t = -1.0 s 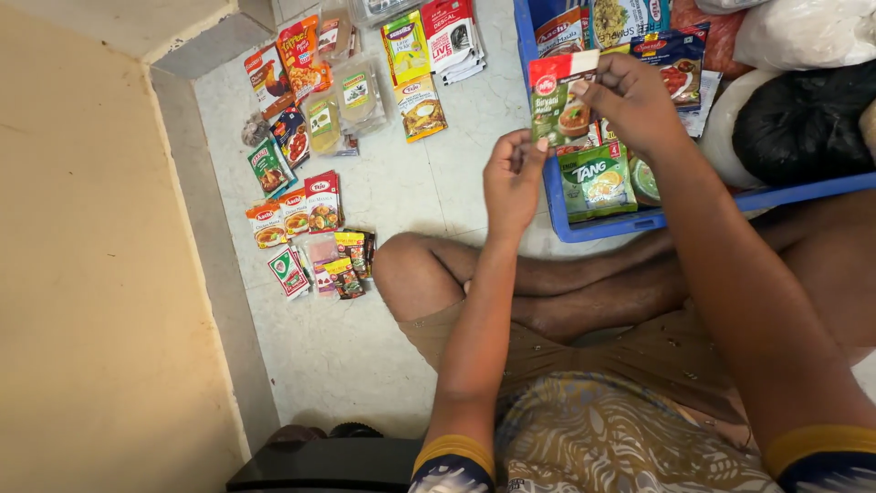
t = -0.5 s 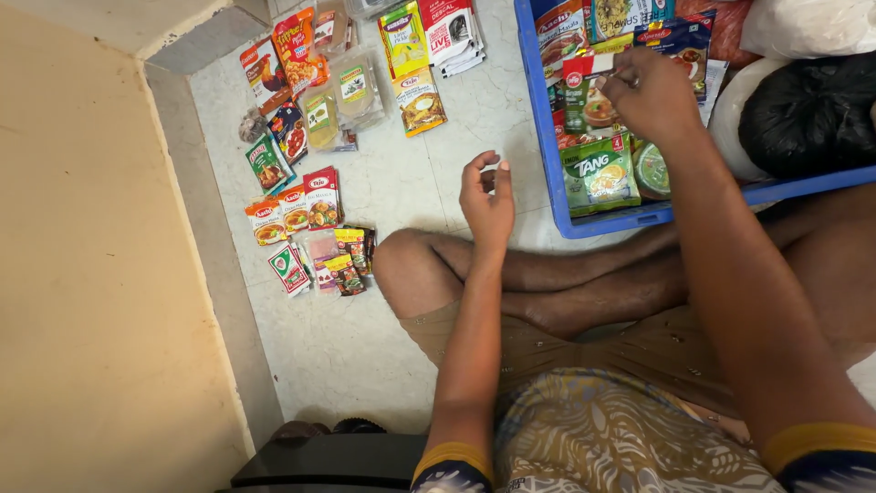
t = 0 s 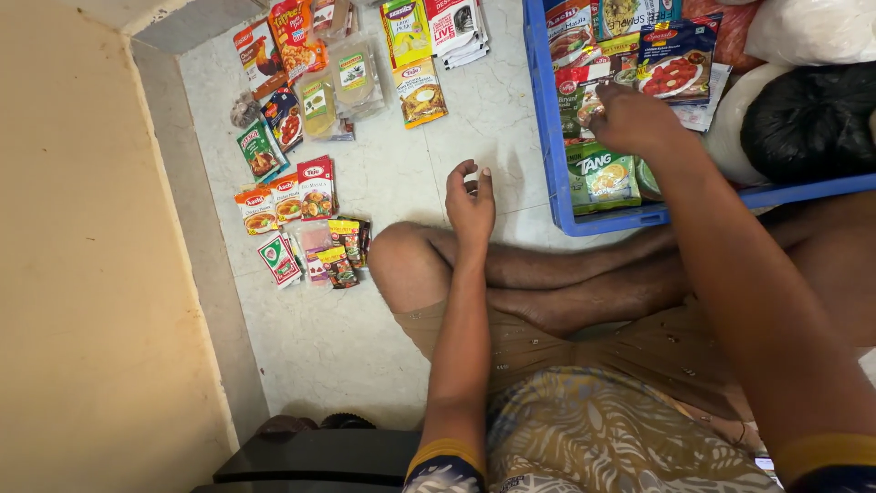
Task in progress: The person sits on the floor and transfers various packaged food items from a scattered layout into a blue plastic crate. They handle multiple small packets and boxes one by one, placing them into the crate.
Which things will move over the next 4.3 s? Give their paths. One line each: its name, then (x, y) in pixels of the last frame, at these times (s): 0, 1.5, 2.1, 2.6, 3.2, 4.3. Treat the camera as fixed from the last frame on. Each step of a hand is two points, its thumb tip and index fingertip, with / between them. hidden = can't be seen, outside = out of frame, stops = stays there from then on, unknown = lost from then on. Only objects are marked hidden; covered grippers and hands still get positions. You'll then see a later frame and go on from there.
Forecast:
yellow and white Teju masala packet: (419, 95) (419, 95) (416, 90) (450, 148) (481, 166) (564, 57)
left hand: (486, 171)/(473, 162) (475, 151)/(454, 140) (470, 133)/(436, 102) (470, 168)/(438, 157) (467, 188)/(459, 184) (529, 96)/(519, 74)
right hand: (592, 119)/(602, 86) (592, 114)/(599, 95) (592, 97)/(602, 87) (594, 94)/(601, 83) (590, 98)/(597, 89) (610, 67)/(605, 45)

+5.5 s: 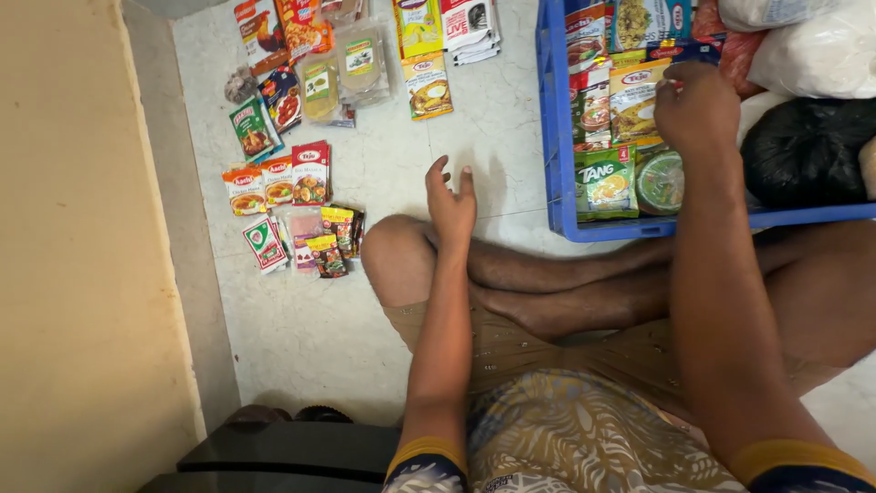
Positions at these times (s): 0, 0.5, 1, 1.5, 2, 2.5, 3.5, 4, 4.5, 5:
yellow and white Teju masala packet: (427, 86) (431, 83) (457, 137) (495, 210) (508, 200) (597, 102) (695, 95) (692, 106) (690, 102) (616, 113)
left hand: (468, 171)/(446, 158) (486, 135)/(466, 104) (500, 179)/(471, 167) (496, 209)/(465, 190) (478, 188)/(473, 186) (527, 117)/(521, 120) (486, 178)/(470, 170) (486, 178)/(470, 172) (483, 178)/(467, 171) (397, 191)/(372, 183)
right hand: (662, 89)/(667, 75) (600, 105)/(605, 97) (604, 104)/(607, 97) (604, 100)/(607, 94) (599, 105)/(604, 97) (594, 114)/(593, 77) (679, 140)/(688, 115) (662, 161)/(676, 118) (671, 153)/(670, 117) unknown

